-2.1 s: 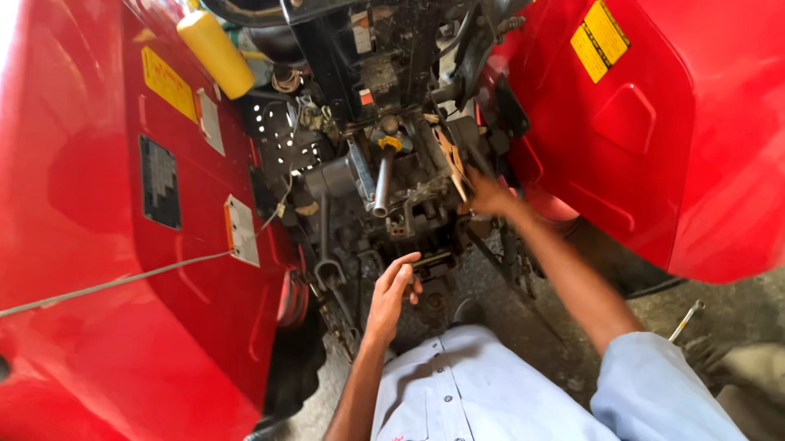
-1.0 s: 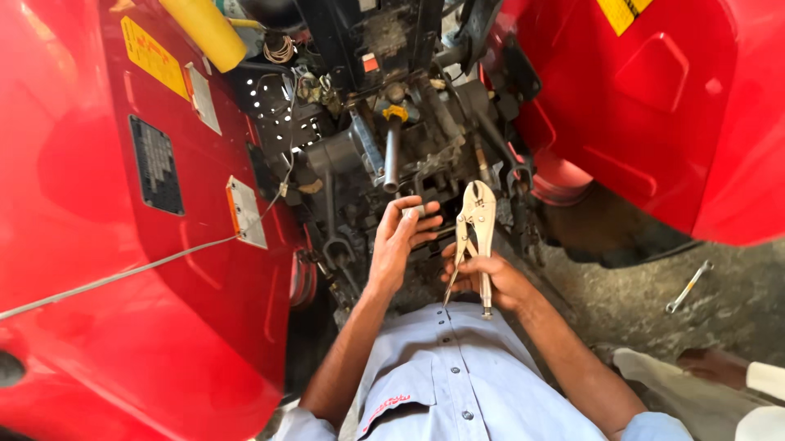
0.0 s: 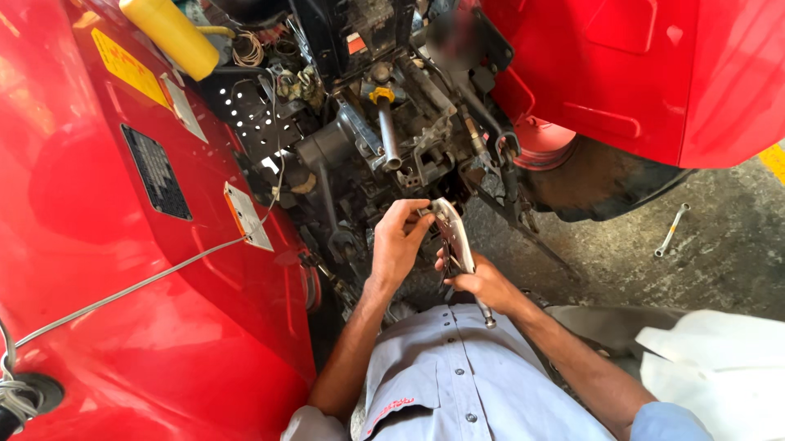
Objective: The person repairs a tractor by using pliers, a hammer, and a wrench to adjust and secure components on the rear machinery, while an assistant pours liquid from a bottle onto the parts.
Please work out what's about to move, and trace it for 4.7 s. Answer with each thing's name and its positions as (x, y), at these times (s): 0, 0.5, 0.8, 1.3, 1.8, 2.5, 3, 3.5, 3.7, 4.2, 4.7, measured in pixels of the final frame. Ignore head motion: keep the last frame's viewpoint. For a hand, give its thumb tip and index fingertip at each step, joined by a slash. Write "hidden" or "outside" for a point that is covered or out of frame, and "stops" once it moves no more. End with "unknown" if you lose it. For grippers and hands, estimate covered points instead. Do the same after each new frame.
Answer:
silver locking pliers: (459, 254) (459, 256) (459, 257) (457, 255) (458, 252) (483, 183) (486, 183) (473, 182) (465, 181) (466, 188) (461, 184)
short metal pin: (427, 211) (432, 214) (431, 217) (431, 215) (429, 212) (490, 131) (495, 131) (475, 131) (463, 130) hidden hidden
left hand: (431, 218)/(426, 203) (435, 223)/(430, 208) (434, 226)/(428, 212) (433, 225)/(427, 211) (433, 222)/(424, 208) (468, 261)/(468, 258) (458, 256)/(471, 265) (455, 247)/(470, 265) (450, 247)/(466, 263) (451, 248)/(464, 269) (434, 250)/(449, 255)
right hand: (457, 280)/(440, 255) (453, 284)/(440, 261) (453, 284)/(441, 261) (452, 282)/(439, 249) (454, 278)/(442, 255) (461, 199)/(463, 178) (462, 199)/(465, 178) (452, 197)/(457, 180) (443, 198)/(450, 182) (452, 189)/(462, 188) (449, 182)/(457, 180)

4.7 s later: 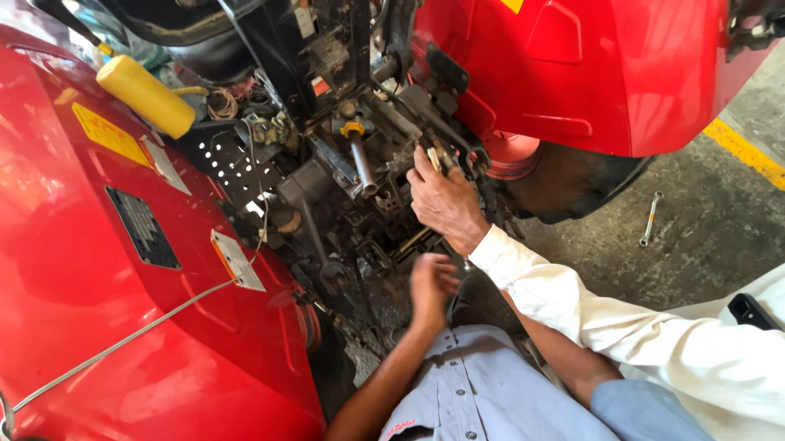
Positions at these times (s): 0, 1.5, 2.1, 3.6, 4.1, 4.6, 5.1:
silver locking pliers: (444, 190) (453, 240) (450, 242) (471, 188) stops
short metal pin: hidden (436, 196) (440, 194) (469, 144) stops
left hand: (429, 256)/(444, 259) (423, 200)/(445, 181) (421, 201)/(444, 180) (471, 260)/(483, 260) (471, 260)/(477, 268) (470, 263)/(478, 268) (477, 259)/(479, 264)
right hand: (433, 190)/(439, 187) (443, 261)/(438, 241) (438, 263)/(436, 241) (453, 202)/(457, 189) stops

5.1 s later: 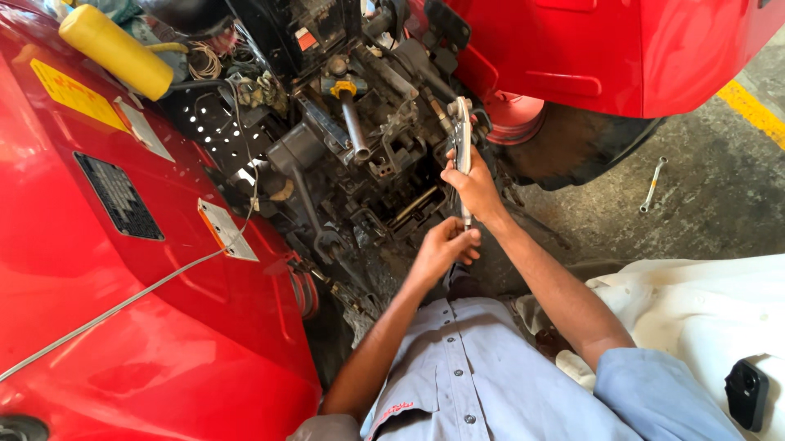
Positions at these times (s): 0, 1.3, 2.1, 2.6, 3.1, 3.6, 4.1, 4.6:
left hand: (472, 228)/(475, 233) (453, 220)/(469, 234) (451, 222)/(467, 242) (452, 221)/(468, 237) (451, 226)/(468, 239) (451, 223)/(468, 236) (478, 229)/(449, 210) (474, 225)/(444, 196)
right hand: (445, 173)/(449, 156) (440, 166)/(447, 153) (439, 163)/(442, 154) (442, 160)/(443, 153) (442, 161)/(445, 155) (442, 160)/(444, 154) (441, 171)/(442, 164) (448, 182)/(446, 175)

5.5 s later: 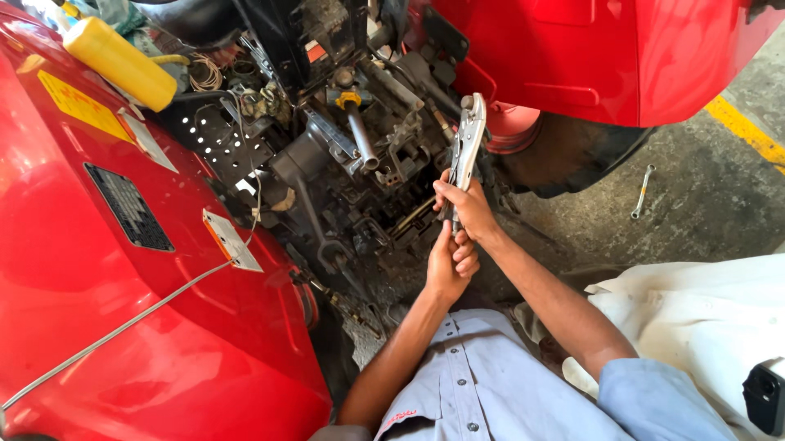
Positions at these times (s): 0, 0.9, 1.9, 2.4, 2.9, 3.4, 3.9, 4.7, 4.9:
silver locking pliers: (464, 157) (453, 159) (445, 167) (405, 242) (392, 230) (389, 223) (388, 221) (406, 240) (407, 236)
short metal pin: (469, 103) (453, 110) (434, 120) (378, 202) (347, 195) (347, 195) (350, 194) (376, 202) (375, 202)
left hand: (444, 222)/(459, 241) (450, 234)/(461, 238) (457, 237)/(463, 249) (365, 194)/(379, 190) (329, 195)/(348, 189) (328, 195)/(348, 187) (337, 197)/(353, 186) (361, 198)/(385, 186) (356, 199)/(388, 188)
right hand: (437, 183)/(440, 184) (432, 186)/(431, 193) (430, 192)/(430, 195) (405, 270)/(405, 271) (414, 267)/(423, 266) (423, 259)/(416, 253) (423, 260)/(416, 248) (412, 274)/(401, 261) (412, 270)/(403, 256)

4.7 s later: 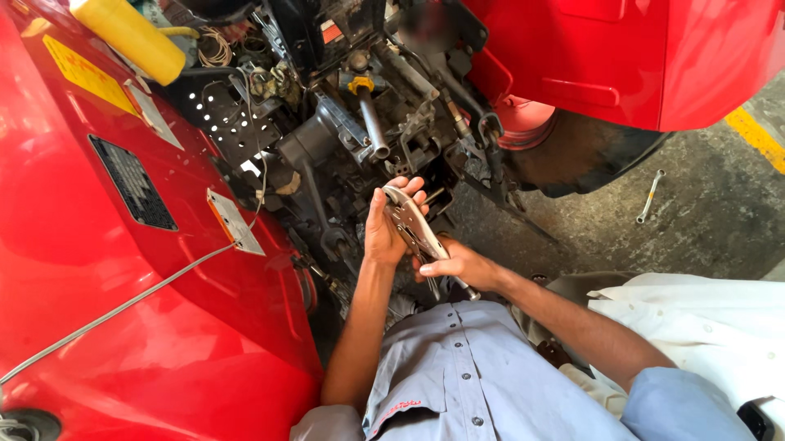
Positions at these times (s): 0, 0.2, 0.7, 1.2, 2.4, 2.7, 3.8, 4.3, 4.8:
silver locking pliers: (420, 235) (421, 232) (420, 231) (425, 226) (456, 191) (477, 147) (455, 155) (456, 160) (456, 162)
short metal pin: (391, 195) (390, 195) (392, 193) (395, 189) (437, 141) (485, 90) (451, 103) (452, 109) (452, 111)
left hand: (376, 190)/(401, 180) (371, 190)/(403, 182) (370, 190)/(407, 175) (375, 192)/(403, 171) (408, 204)/(418, 197) (453, 246)/(473, 250) (460, 235)/(467, 242) (467, 239)/(460, 250) (468, 243)/(438, 202)
right hand: (424, 269)/(412, 256) (425, 265)/(415, 251) (424, 266)/(419, 253) (430, 262)/(429, 245) (444, 221)/(442, 210) (453, 168)/(452, 159) (437, 177)/(439, 168) (438, 179)/(440, 171) (438, 185)/(438, 179)

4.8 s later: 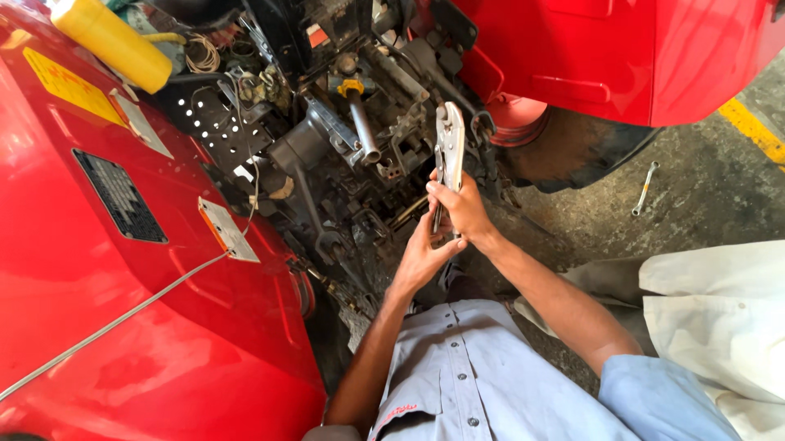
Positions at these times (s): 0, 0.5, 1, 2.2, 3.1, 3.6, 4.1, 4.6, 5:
silver locking pliers: (449, 163) (445, 174) (428, 197) (408, 239) (414, 234) (457, 181) (445, 191) (451, 194) (464, 194)
short metal pin: (442, 113) (435, 127) (409, 160) (381, 219) (386, 214) (447, 138) (438, 148) (446, 153) (471, 146)
left hand: (463, 244)/(433, 204) (466, 249)/(437, 217) (453, 253)/(444, 232) (339, 208)/(393, 215) (347, 201)/(396, 202) (476, 244)/(440, 208) (465, 231)/(436, 211) (469, 234)/(448, 223) (466, 254)/(436, 209)
right hand: (431, 187)/(431, 181) (430, 191)/(430, 191) (420, 215)/(425, 208) (421, 272)/(422, 253) (426, 265)/(428, 248) (435, 202)/(437, 202) (430, 203)/(434, 204) (434, 202)/(441, 205) (444, 205)/(440, 205)

